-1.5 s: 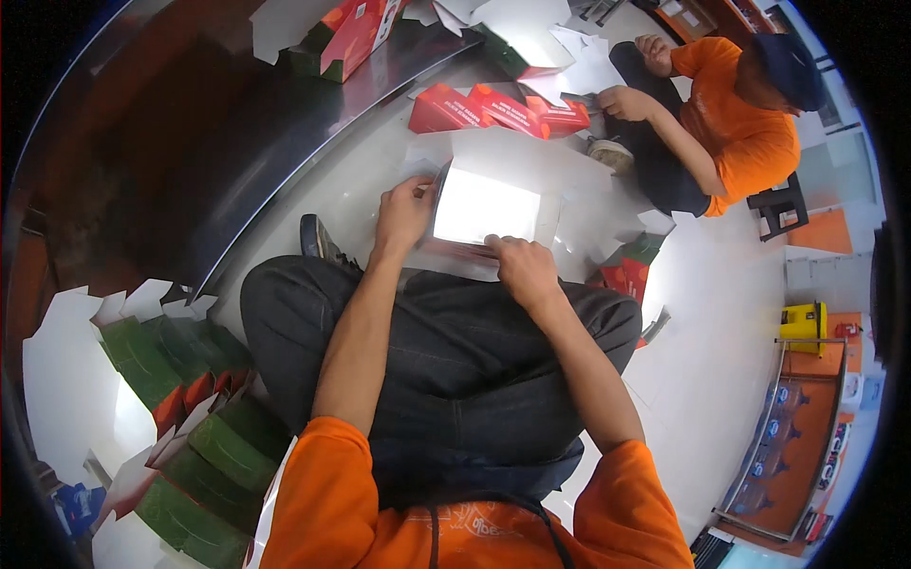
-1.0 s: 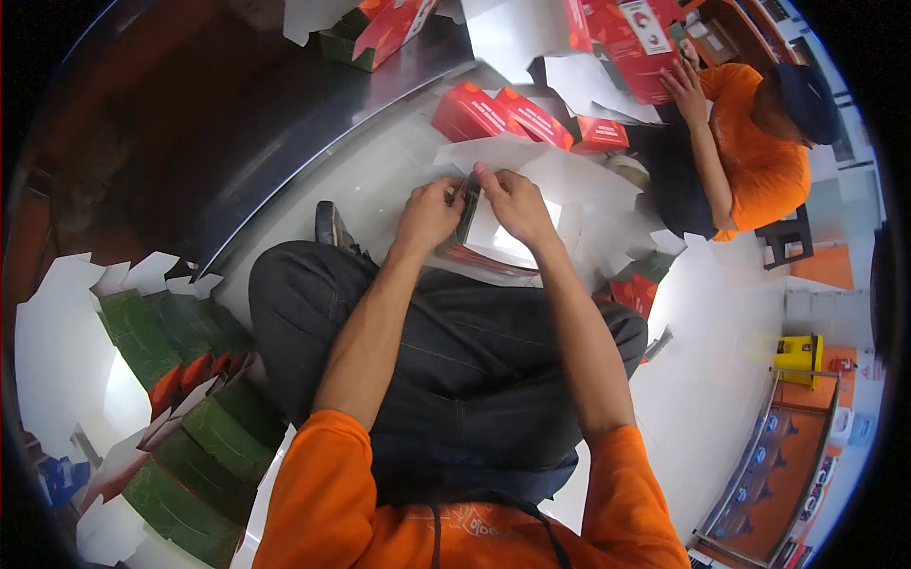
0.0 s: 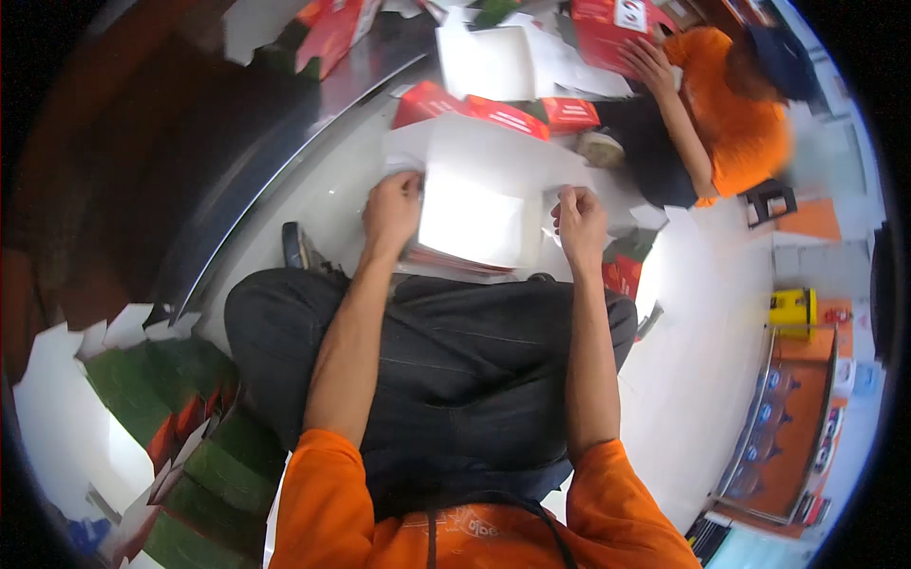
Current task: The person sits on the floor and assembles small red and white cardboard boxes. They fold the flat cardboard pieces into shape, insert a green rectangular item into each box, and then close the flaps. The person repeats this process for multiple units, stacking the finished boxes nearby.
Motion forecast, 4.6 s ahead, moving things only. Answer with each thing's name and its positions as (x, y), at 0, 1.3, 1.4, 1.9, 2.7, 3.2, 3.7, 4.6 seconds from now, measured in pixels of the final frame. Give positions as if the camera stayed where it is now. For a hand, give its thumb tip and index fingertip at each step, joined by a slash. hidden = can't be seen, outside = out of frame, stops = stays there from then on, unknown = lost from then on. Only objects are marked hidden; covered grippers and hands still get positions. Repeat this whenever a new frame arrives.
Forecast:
red and green cardboard box with white inside: (477, 216) (400, 196) (397, 197) (402, 197) (441, 215) hidden hidden hidden
red and green cardboard box with white inside: (643, 267) (643, 267) (643, 267) (643, 267) (710, 219) (456, 189) (470, 186) (470, 214)
left hand: (412, 180)/(412, 175) (473, 204)/(453, 208) (473, 202)/(455, 205) (475, 197)/(456, 201) (385, 181)/(377, 178) (379, 223)/(386, 189) (386, 223)/(396, 189) (403, 240)/(402, 204)
right hand: (549, 189)/(545, 199) (471, 213)/(464, 218) (469, 214)/(462, 218) (514, 230)/(503, 222) (679, 276)/(679, 265) (473, 260)/(445, 231) (476, 253)/(454, 231) (444, 241)/(447, 227)

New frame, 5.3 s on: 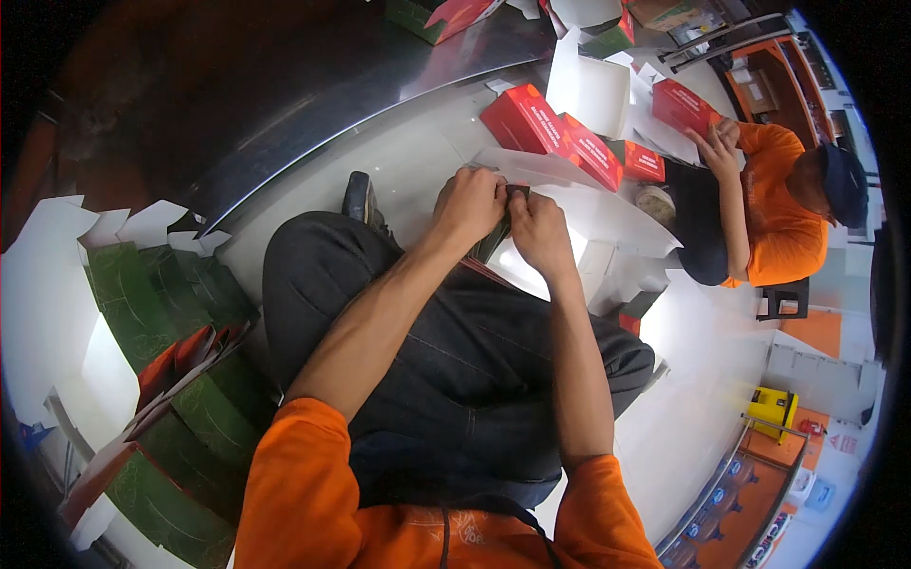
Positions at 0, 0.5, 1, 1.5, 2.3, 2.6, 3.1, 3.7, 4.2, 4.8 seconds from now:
red and green cardboard box with white inside: (562, 235) (555, 221) (550, 233) (552, 235) (543, 238) (543, 238) hidden hidden hidden hidden
red and green cardboard box with white inside: (660, 313) (660, 313) (660, 313) (660, 313) (666, 322) (758, 331) (563, 229) stops
left hand: (498, 189)/(500, 188) (497, 189)/(497, 186) (502, 183)/(489, 175) (503, 188)/(483, 176) (491, 214)/(491, 172) (489, 214)/(492, 169) (495, 226)/(505, 192) (496, 234)/(506, 194) (497, 232)/(509, 192) (495, 225)/(508, 188)
right hand: (518, 193)/(510, 206) (497, 204)/(498, 215) (596, 254)/(605, 245) (597, 261)/(591, 263) (652, 351)/(649, 350) (720, 368)/(719, 358) (561, 310)/(554, 279) (554, 310)/(551, 277) (507, 263)/(526, 257) (500, 262)/(519, 265)

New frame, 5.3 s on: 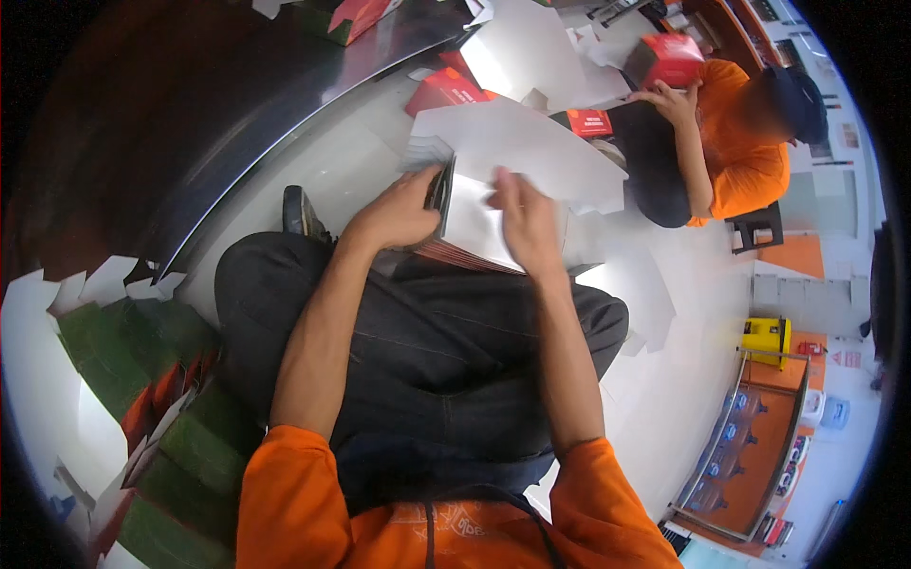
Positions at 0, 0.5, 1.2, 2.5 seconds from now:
red and green cardboard box with white inside: (615, 284) (615, 284) (611, 292) (522, 207)
left hand: (431, 210)/(435, 165) (425, 208)/(434, 165) (443, 180)/(428, 164) (452, 214)/(455, 168)
right hand: (503, 176)/(498, 188) (554, 207)/(549, 212) (604, 339)/(605, 332) (556, 280)/(538, 254)

